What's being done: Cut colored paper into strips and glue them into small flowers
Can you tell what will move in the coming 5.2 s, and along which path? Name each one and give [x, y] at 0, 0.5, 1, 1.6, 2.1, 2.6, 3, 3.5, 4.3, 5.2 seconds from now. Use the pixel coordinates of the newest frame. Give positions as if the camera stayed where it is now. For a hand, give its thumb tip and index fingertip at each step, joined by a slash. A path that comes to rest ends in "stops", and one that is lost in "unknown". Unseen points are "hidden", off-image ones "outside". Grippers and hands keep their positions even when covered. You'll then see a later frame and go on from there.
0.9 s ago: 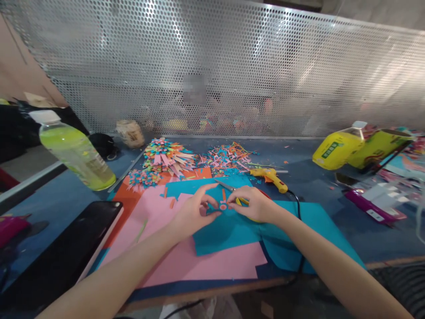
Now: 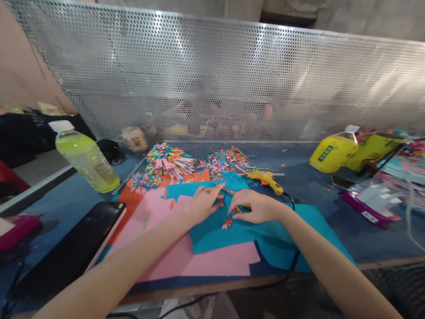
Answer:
yellow hot glue gun: [266, 179] [262, 178] [272, 159] [264, 158] [260, 160] [256, 161] [238, 169] [234, 171] [234, 170] [257, 179]
short orange paper strip: [220, 197] [215, 195] [218, 208] [218, 208] [220, 207] [211, 199] [208, 189] [207, 189] [207, 189] [210, 191]
left hand: [221, 204]/[226, 185] [210, 186]/[212, 185] [212, 197]/[214, 189] [229, 185]/[231, 179] [219, 211]/[228, 198] [217, 199]/[221, 188] [205, 186]/[199, 181] [204, 186]/[199, 182] stops
right hand: [235, 214]/[230, 214] [256, 184]/[271, 179] [268, 168]/[280, 163] [265, 164]/[270, 163] [260, 169]/[266, 162] [256, 173]/[263, 163] [246, 184]/[248, 166] [244, 184]/[243, 168] [245, 183]/[242, 169] [256, 181]/[267, 177]

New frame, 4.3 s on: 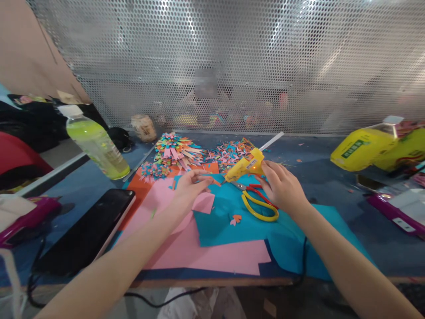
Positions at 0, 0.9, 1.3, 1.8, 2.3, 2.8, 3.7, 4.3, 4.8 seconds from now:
yellow hot glue gun: [247, 164] [270, 174] [274, 177] stops
small paper flower: [236, 220] [236, 220] [236, 220] [236, 200] [236, 203] stops
short orange paper strip: [216, 183] [220, 185] [220, 186] [223, 189] [227, 194] stops
left hand: [214, 179]/[209, 175] [217, 181]/[211, 176] [216, 182]/[210, 176] [219, 184]/[213, 178] [224, 190]/[220, 183] [225, 190]/[221, 182] [231, 196]/[229, 181] stops
right hand: [259, 178]/[255, 163] [269, 177]/[282, 173] [243, 225]/[234, 212] [241, 200]/[237, 204] [242, 201]/[239, 207] stops

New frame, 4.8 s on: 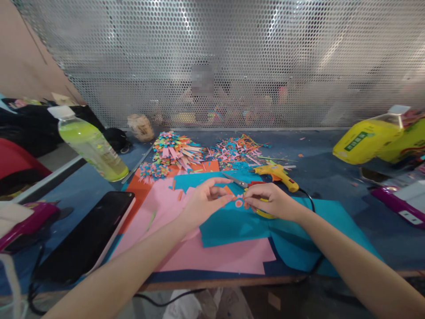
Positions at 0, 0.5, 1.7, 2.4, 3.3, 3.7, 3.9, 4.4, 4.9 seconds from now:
small paper flower: [239, 203] [242, 196] [236, 210] [239, 211] [231, 188] [216, 172] [210, 168] [214, 172] [210, 168]
short orange paper strip: [229, 192] [232, 200] [226, 215] [230, 219] [232, 199] [218, 181] [209, 176] [212, 182] [208, 177]
left hand: [234, 195]/[231, 183] [225, 186]/[226, 177] [236, 207]/[236, 190] [238, 200]/[236, 189] [227, 189]/[226, 185] [212, 175]/[213, 170] [205, 169]/[206, 163] [209, 173]/[211, 169] [206, 170]/[207, 166]
right hand: [246, 200]/[244, 207] [253, 198]/[242, 196] [254, 210]/[238, 205] [256, 205]/[242, 201] [254, 196]/[254, 186] [265, 199]/[257, 188] [253, 200]/[254, 185] [245, 209]/[251, 185] [249, 204]/[255, 186]

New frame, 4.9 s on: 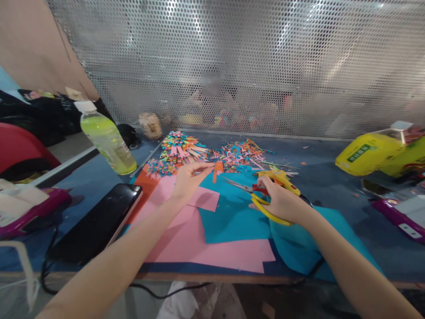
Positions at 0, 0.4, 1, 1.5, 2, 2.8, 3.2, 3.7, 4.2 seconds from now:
yellow hot glue gun: [280, 178] [280, 178] [280, 178] [276, 176] [273, 164] [252, 167] [250, 169] stops
small paper flower: [217, 167] [225, 175] [220, 173] [224, 177] stops
short orange paper strip: [214, 176] [222, 183] [221, 180] [224, 184] [223, 186] stops
left hand: [213, 169]/[215, 165] [220, 176]/[221, 172] [217, 172]/[217, 170] [220, 176]/[219, 174] [219, 177]/[218, 175] stops
right hand: [252, 205]/[259, 188] [250, 211]/[255, 194] [256, 206]/[256, 192] [271, 182]/[288, 182] [275, 172]/[283, 163] [265, 185]/[266, 164] [265, 184]/[263, 167] [265, 184]/[262, 169] [265, 185]/[261, 171]

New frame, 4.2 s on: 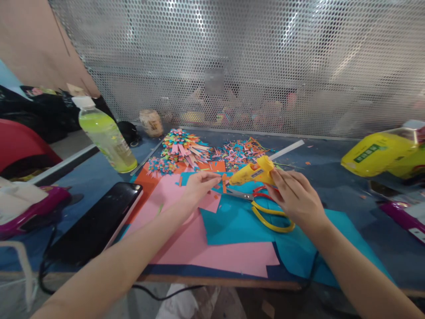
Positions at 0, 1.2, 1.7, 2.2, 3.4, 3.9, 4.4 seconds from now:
yellow hot glue gun: [254, 171] [256, 171] [258, 169] [281, 160] [284, 173] stops
small paper flower: [225, 180] [226, 180] [227, 181] [227, 180] [246, 190] [247, 196] [249, 199]
left hand: [222, 178]/[221, 178] [221, 179]/[220, 178] [224, 180]/[223, 179] [224, 178]/[224, 177] [234, 198]/[246, 187] [238, 205]/[246, 194] [240, 203]/[247, 201]
right hand: [270, 187]/[266, 172] [271, 187]/[267, 170] [272, 185]/[269, 169] [279, 171]/[285, 164] [247, 195]/[248, 198] [254, 200]/[249, 197] [257, 202]/[251, 197]

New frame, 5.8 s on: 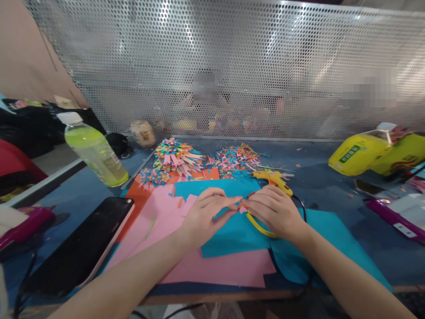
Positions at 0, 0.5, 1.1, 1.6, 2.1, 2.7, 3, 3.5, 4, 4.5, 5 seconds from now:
left hand: [234, 212]/[242, 199] [233, 213]/[244, 197] [239, 210]/[239, 198] [239, 211]/[237, 198] [238, 211]/[239, 200] [238, 213]/[239, 199] [235, 206]/[239, 200] [232, 202]/[231, 187] [235, 205]/[235, 192] stops
right hand: [250, 208]/[243, 204] [251, 207]/[243, 205] [251, 217]/[246, 211] [251, 217]/[246, 210] [251, 217]/[246, 211] [247, 217]/[247, 214] [252, 217]/[246, 213] [243, 206]/[245, 212] [241, 211]/[243, 216] stops

